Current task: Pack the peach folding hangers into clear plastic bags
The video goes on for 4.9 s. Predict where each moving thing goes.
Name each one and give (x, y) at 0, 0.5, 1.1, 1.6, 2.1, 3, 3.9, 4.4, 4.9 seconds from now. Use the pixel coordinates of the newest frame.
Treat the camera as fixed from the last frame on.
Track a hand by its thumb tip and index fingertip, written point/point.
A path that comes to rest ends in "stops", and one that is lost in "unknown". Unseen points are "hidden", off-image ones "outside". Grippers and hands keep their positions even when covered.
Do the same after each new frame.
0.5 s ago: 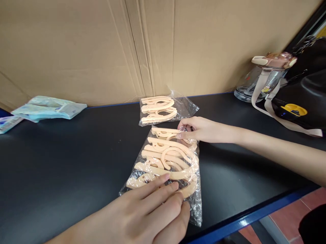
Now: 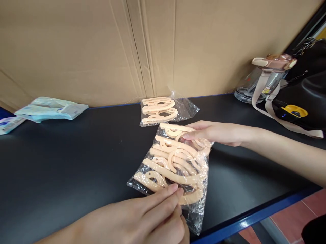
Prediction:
clear plastic bag of peach folding hangers: (174, 166) (214, 158) (232, 141) (173, 103) (156, 109) (162, 106) (159, 104) stops
left hand: (172, 225)/(181, 216) (192, 131)/(206, 126) (178, 107)/(177, 116) (162, 137)/(169, 124) (144, 125)/(138, 98) (151, 130)/(147, 110) (151, 145)/(145, 120) (166, 157)/(165, 136) (166, 157)/(163, 135)
right hand: (180, 143)/(183, 147) (214, 130)/(203, 134) (234, 117)/(224, 118) (175, 88)/(171, 91) (157, 95)/(159, 94) (163, 85)/(164, 93) (168, 89)/(160, 87) (176, 149)/(167, 134) (176, 150)/(166, 136)

